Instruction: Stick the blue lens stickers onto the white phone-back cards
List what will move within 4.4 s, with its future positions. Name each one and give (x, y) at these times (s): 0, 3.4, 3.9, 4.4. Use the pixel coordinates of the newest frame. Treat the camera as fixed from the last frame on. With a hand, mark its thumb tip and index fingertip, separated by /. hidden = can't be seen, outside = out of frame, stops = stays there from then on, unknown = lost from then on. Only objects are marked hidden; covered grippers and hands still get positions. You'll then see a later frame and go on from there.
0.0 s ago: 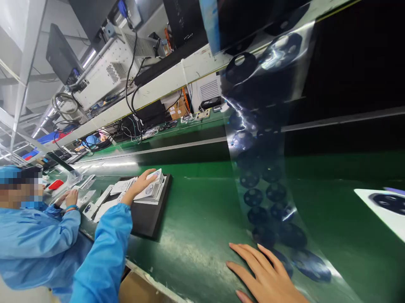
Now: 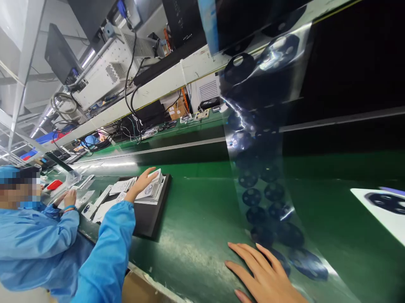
stack of white phone-back cards: hidden (100, 199) (133, 219) (241, 283)
left hand: (157, 177)/(156, 171) (100, 209)/(97, 197) unknown

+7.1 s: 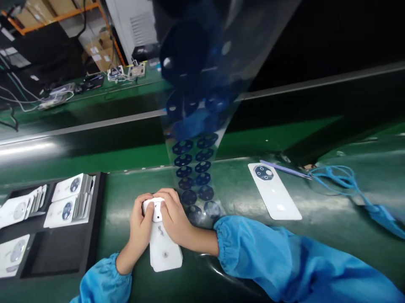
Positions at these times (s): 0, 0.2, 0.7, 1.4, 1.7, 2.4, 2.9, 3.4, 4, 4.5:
clear film strip of blue stickers: (196, 114) (196, 114) (198, 133) (202, 136) (200, 151) (201, 153) (207, 144) stops
blue lens sticker: hidden hidden hidden hidden hidden (233, 270) (163, 229) (164, 213) stops
left hand: (151, 203)/(151, 199) (151, 204)/(153, 200) (151, 206)/(150, 197) outside (205, 288)/(200, 274) (199, 266)/(202, 264) (152, 238)/(142, 224) (155, 226)/(146, 204) (155, 224)/(147, 204) (156, 224)/(154, 210)
right hand: (163, 204)/(152, 198) (166, 209)/(155, 197) (198, 227)/(190, 201) (196, 230)/(190, 204) (206, 243)/(201, 235) outside/(222, 302) (160, 243)/(171, 228) (160, 214)/(166, 212) (160, 212)/(166, 211) (160, 210)/(166, 211)

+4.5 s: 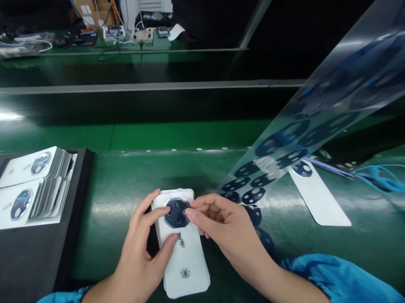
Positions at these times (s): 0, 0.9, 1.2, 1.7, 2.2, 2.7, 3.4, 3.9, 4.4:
white phone-back card: (182, 244) (182, 244) (182, 244) (180, 244) (200, 212) (115, 222) stops
clear film strip of blue stickers: (307, 126) (307, 126) (307, 126) (307, 126) (307, 126) (307, 126) (241, 117) (231, 133) (262, 134)
blue lens sticker: (177, 213) (174, 209) (176, 209) (173, 208) (218, 163) (114, 195) stops
left hand: (170, 230)/(169, 210) (170, 228)/(174, 211) (168, 229)/(173, 211) (169, 230)/(172, 213) outside outside/(202, 280) outside outside outside
right hand: (185, 211)/(190, 212) (186, 219)/(181, 214) (184, 212)/(189, 195) (187, 210)/(187, 190) (205, 196)/(230, 161) (173, 218)/(158, 210) (268, 253)/(321, 248) (281, 286)/(308, 298) outside

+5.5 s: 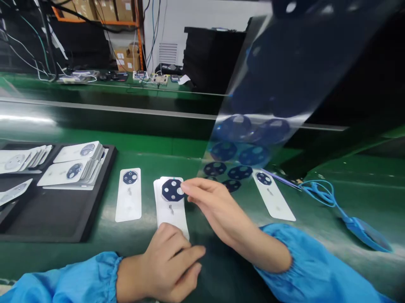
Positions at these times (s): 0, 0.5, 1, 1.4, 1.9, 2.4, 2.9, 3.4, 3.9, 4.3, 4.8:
left hand: (191, 259)/(204, 245) (164, 202)/(159, 186) (164, 202)/(162, 185) (164, 202)/(161, 184) (164, 202)/(162, 183) (165, 202)/(164, 184) stops
right hand: (185, 188)/(185, 194) (175, 182)/(175, 189) (175, 182)/(177, 189) (175, 183)/(176, 190) (174, 182)/(175, 189) (174, 182)/(174, 187) (175, 182)/(176, 187) stops

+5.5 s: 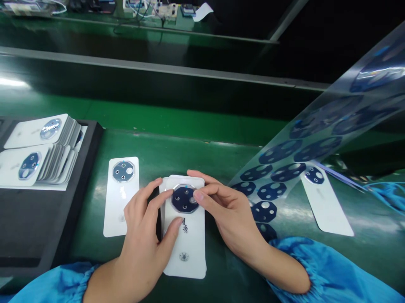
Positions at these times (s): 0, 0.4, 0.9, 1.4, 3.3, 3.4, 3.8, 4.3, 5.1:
white phone-back card: (185, 227) (185, 227) (185, 227) (185, 227) hidden (144, 181) (99, 207) stops
clear film strip of blue stickers: (323, 125) (323, 125) (323, 125) (323, 125) (323, 125) (323, 125) (323, 125) (323, 125) outside
blue lens sticker: (185, 199) (185, 199) (182, 198) (180, 194) hidden (154, 132) (107, 179) stops
left hand: (173, 213)/(172, 191) (172, 215)/(172, 191) (171, 215)/(183, 199) (171, 215)/(183, 199) unknown
right hand: (194, 194)/(195, 199) (194, 192)/(195, 200) (192, 193)/(192, 195) (189, 195)/(210, 187) unknown

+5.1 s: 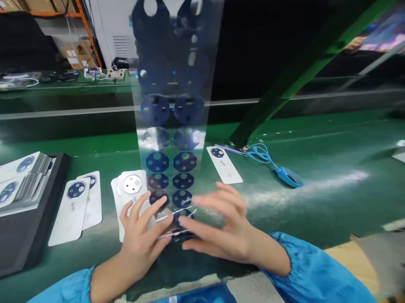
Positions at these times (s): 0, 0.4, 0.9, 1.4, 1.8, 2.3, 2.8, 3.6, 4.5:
clear film strip of blue stickers: (172, 126) (170, 121) (159, 131) stops
blue lens sticker: (182, 231) (191, 258) (131, 205) (131, 182) stops
left hand: (165, 227)/(172, 219) (179, 238)/(171, 210) (126, 217)/(132, 212) (130, 217)/(134, 196) (134, 218)/(135, 196) (135, 216)/(136, 198) unknown
right hand: (187, 242)/(178, 226) (212, 269)/(185, 275) (137, 201)/(141, 184) (137, 182)/(142, 181) (139, 184)/(143, 182) (140, 185)/(141, 183) (140, 185)/(142, 183) (139, 184)/(141, 183) (139, 186)/(137, 183)

